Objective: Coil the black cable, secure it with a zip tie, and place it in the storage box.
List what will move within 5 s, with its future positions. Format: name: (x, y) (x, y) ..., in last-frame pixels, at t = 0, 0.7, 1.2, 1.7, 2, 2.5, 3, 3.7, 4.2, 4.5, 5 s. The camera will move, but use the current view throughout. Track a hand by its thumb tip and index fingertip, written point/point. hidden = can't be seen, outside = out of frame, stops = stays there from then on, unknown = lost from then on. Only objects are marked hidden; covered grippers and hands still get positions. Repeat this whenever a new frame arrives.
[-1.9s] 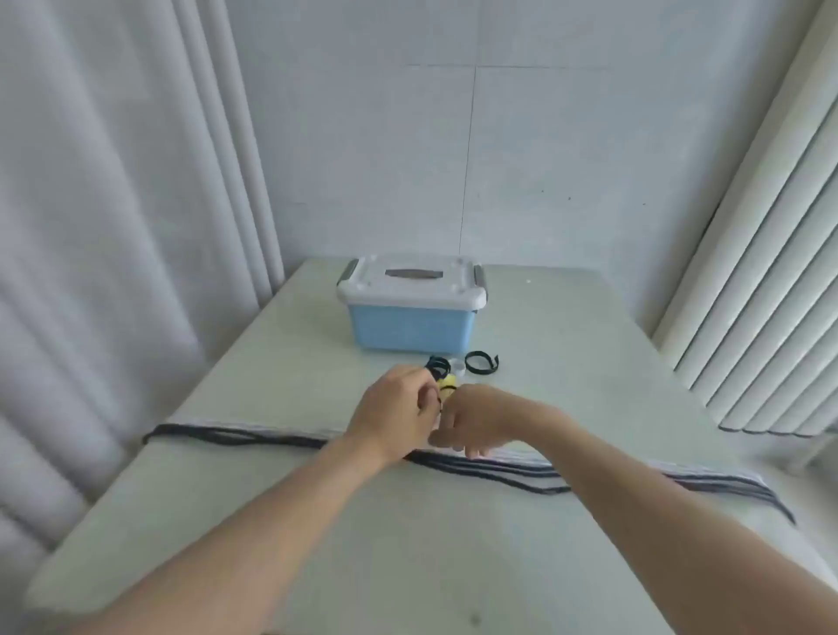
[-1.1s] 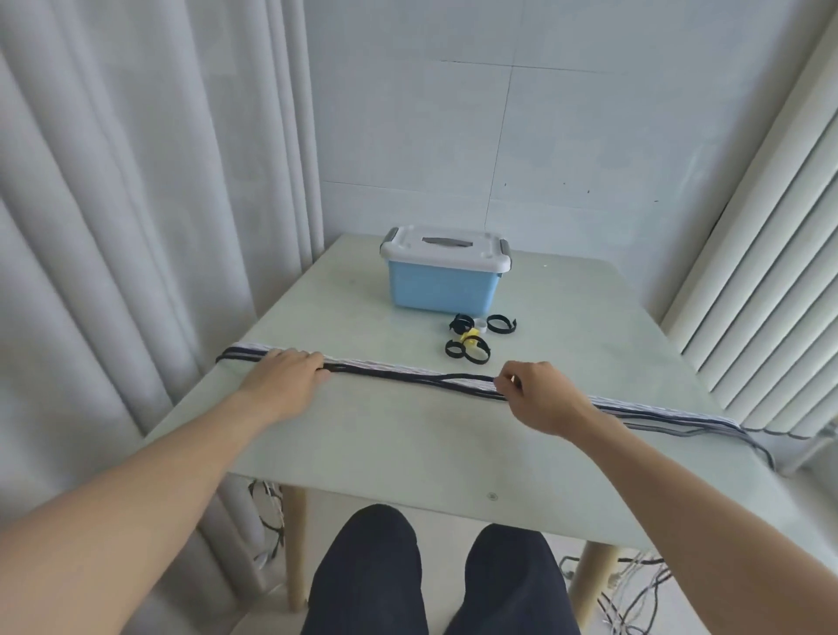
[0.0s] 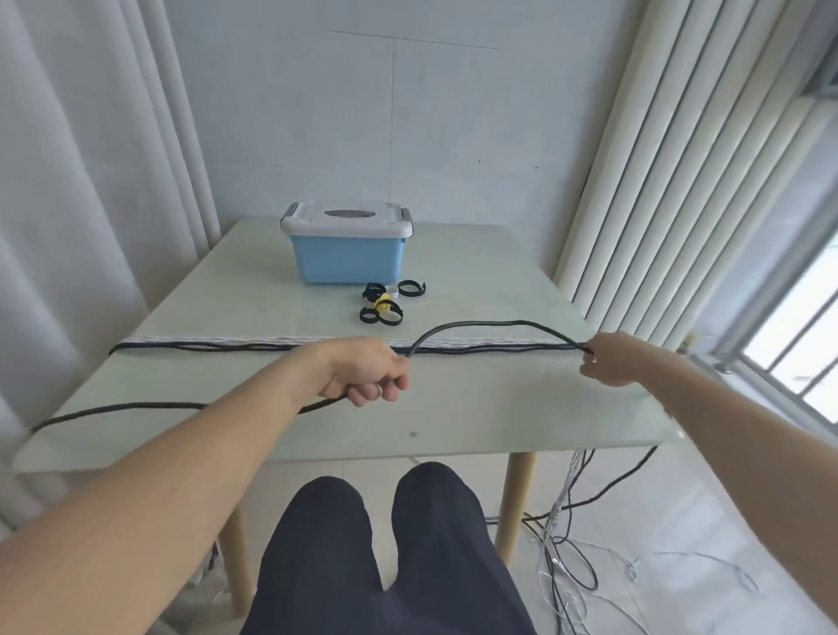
black HDMI cable: (452, 326) (470, 354) (444, 297) (479, 251) (505, 268) (573, 360) (444, 448) (379, 439) (392, 590) (429, 583) (415, 553)
left hand: (400, 364)/(396, 385) (406, 369)/(384, 396) (423, 314)/(404, 332) (367, 307)/(344, 335) (372, 298)/(338, 321) (449, 326)/(455, 355) (445, 434)/(462, 479) (260, 449)/(299, 457) (406, 472)/(417, 462) (430, 529)/(436, 567) (397, 492)/(404, 531)
right hand: (583, 361)/(595, 365) (569, 310)/(556, 319) (471, 306)/(467, 300) (555, 224)/(552, 249) (587, 236)/(609, 266) (659, 344)/(713, 379) (446, 434)/(452, 477) (449, 530)/(450, 551) (425, 621)/outside (438, 602)/(445, 604) (425, 506)/(439, 545)

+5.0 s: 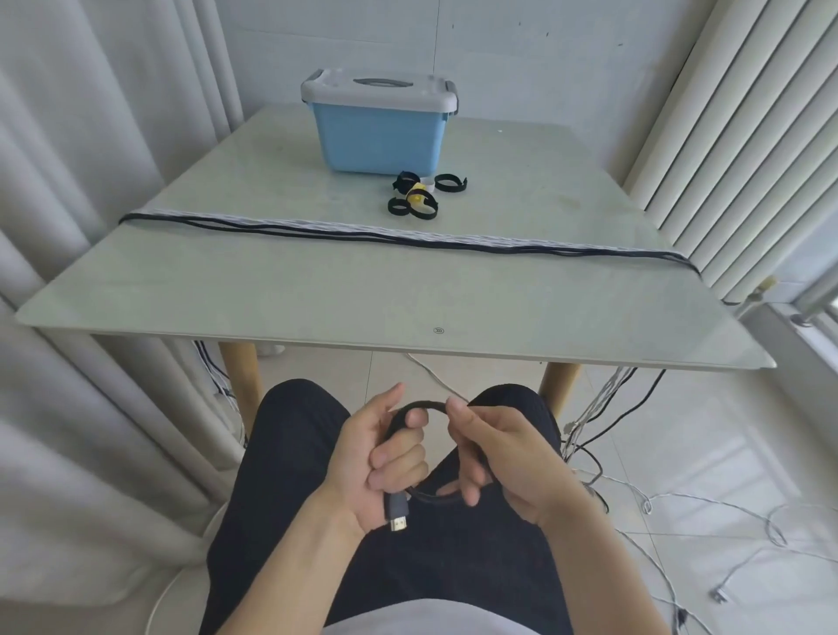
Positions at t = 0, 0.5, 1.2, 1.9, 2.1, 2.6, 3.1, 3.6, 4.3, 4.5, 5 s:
black HDMI cable: (429, 452) (407, 438) (395, 425) (358, 402) (359, 394) (371, 437) (378, 440) (395, 455) (389, 427) (385, 414) (388, 443)
left hand: (415, 386)/(419, 426) (380, 391)/(383, 424) (365, 378)/(359, 418) (299, 391)/(287, 405) (299, 375)/(307, 385) (344, 380)/(359, 385) (353, 377)/(383, 446) (391, 402)/(411, 439) (351, 379)/(356, 405) (337, 376)/(348, 386) (357, 386)/(363, 393)
right hand: (445, 403)/(458, 447) (433, 415)/(432, 433) (432, 402)/(435, 453) (520, 414)/(569, 441) (491, 428)/(542, 461) (403, 521)/(444, 525) (381, 419)/(407, 408) (424, 389)/(440, 442) (451, 423)/(451, 427) (521, 424)/(522, 439) (441, 493)/(448, 519)

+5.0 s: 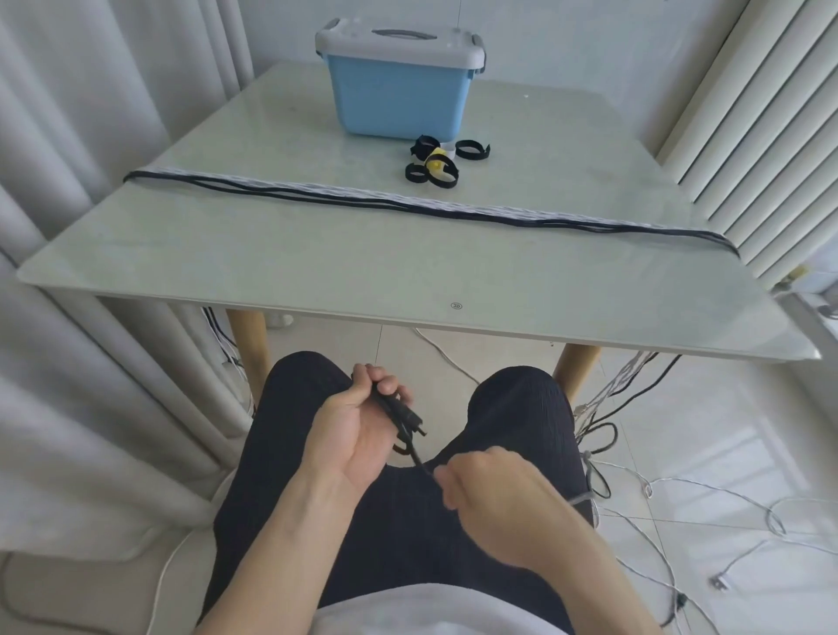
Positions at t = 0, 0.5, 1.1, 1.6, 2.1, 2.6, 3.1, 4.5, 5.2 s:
black HDMI cable: (399, 422) (402, 416) (385, 406) (375, 407) (449, 399) (448, 460) (446, 451) (451, 421) (358, 373)
left hand: (369, 361)/(375, 368) (375, 356)/(381, 370) (347, 362)/(356, 368) (327, 355)/(340, 365) (467, 408)/(476, 418) (457, 400)/(476, 464) (432, 410)/(407, 430) (417, 379)/(428, 396) (298, 344)/(297, 376)
right hand: (453, 475)/(459, 501) (423, 475)/(456, 506) (466, 483)/(493, 469) (518, 478)/(548, 519) (478, 465)/(511, 516) (485, 394)/(517, 445) (449, 403)/(458, 432) (479, 360)/(444, 389) (528, 423)/(538, 435)

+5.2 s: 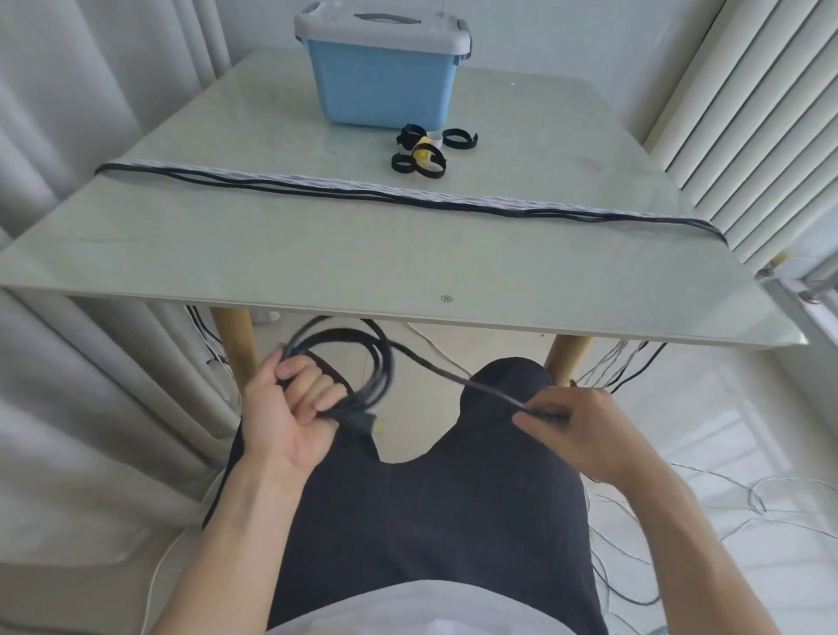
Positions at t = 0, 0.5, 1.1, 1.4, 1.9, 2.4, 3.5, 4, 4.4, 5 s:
black HDMI cable: (347, 371) (332, 380) (362, 406) (346, 390) (374, 376) (418, 435) (425, 430) (428, 440) (406, 415) (390, 411)
left hand: (284, 343)/(284, 376) (292, 347)/(297, 366) (310, 354)/(309, 391) (283, 364)/(285, 381) (419, 382)/(418, 399) (436, 421)/(416, 468) (390, 363)/(420, 406) (398, 388)/(412, 409) (361, 364)/(354, 402) (333, 376)/(335, 398)
right hand: (521, 416)/(531, 428) (553, 452)/(564, 472) (480, 382)/(475, 389) (461, 442)/(472, 472) (424, 467)/(411, 454) (438, 485)/(487, 446) (473, 385)/(438, 404) (460, 359)/(442, 400) (451, 376)/(462, 419) (541, 410)/(562, 420)

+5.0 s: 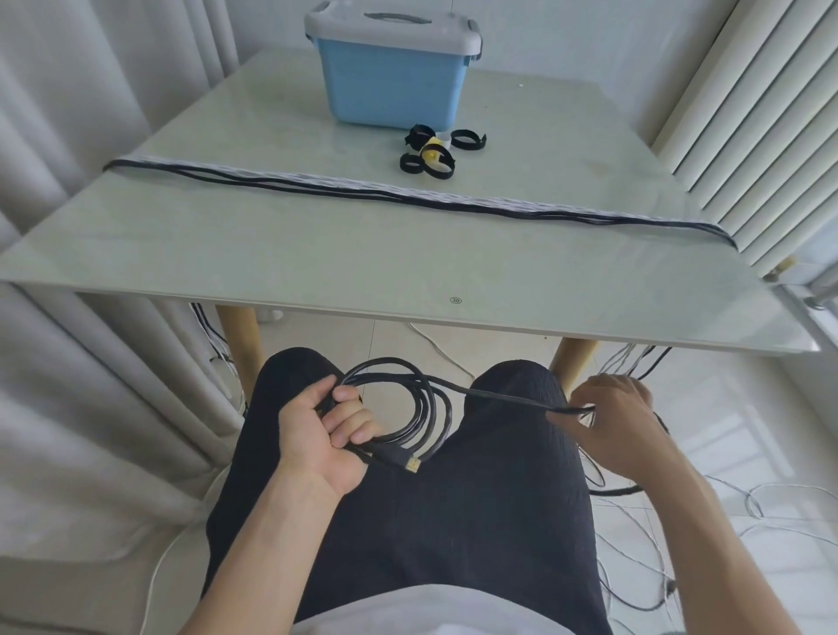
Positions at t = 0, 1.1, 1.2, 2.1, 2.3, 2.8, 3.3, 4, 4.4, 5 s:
black HDMI cable: (397, 412) (376, 417) (377, 420) (352, 391) (355, 386) (378, 384) (400, 393) (405, 404) (428, 436) (420, 430)
left hand: (340, 376)/(342, 398) (322, 382)/(321, 401) (325, 386)/(323, 403) (294, 375)/(292, 389) (296, 377)/(302, 379) (405, 372)/(418, 391) (452, 403)/(427, 430) (433, 403)/(417, 433) (426, 427)/(417, 465) (395, 373)/(397, 415)
right hand: (548, 413)/(569, 424) (629, 447)/(658, 450) (660, 430)/(669, 444) (482, 400)/(491, 422) (494, 416)/(488, 413) (437, 460)/(429, 472) (435, 503)/(480, 468) (572, 403)/(588, 395) (555, 378)/(584, 444) (484, 372)/(487, 421)

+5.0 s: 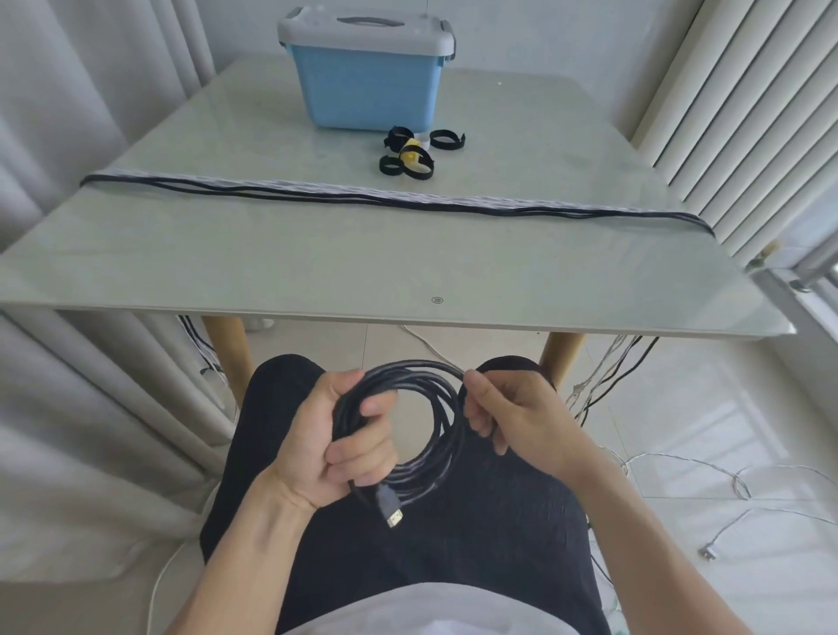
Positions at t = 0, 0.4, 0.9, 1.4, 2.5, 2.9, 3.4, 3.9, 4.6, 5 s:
black HDMI cable: (406, 431) (410, 429) (434, 427) (426, 433) (338, 399) (401, 402) (419, 430) (435, 445) (400, 412) (436, 422)
left hand: (378, 376)/(380, 417) (367, 374)/(368, 412) (384, 371)/(386, 408) (379, 374)/(399, 402) (287, 352)/(297, 361) (422, 387)/(420, 424) (444, 430)/(438, 458) (410, 371)/(421, 411) (344, 360)/(372, 393) (412, 399)/(444, 387)
right hand: (468, 370)/(473, 418) (441, 378)/(427, 406) (449, 344)/(463, 397) (454, 349)/(463, 411) (451, 499)/(480, 499) (424, 434)/(428, 448) (439, 383)/(417, 413) (466, 366)/(439, 413) (450, 358)/(416, 406) (466, 349)/(466, 391)

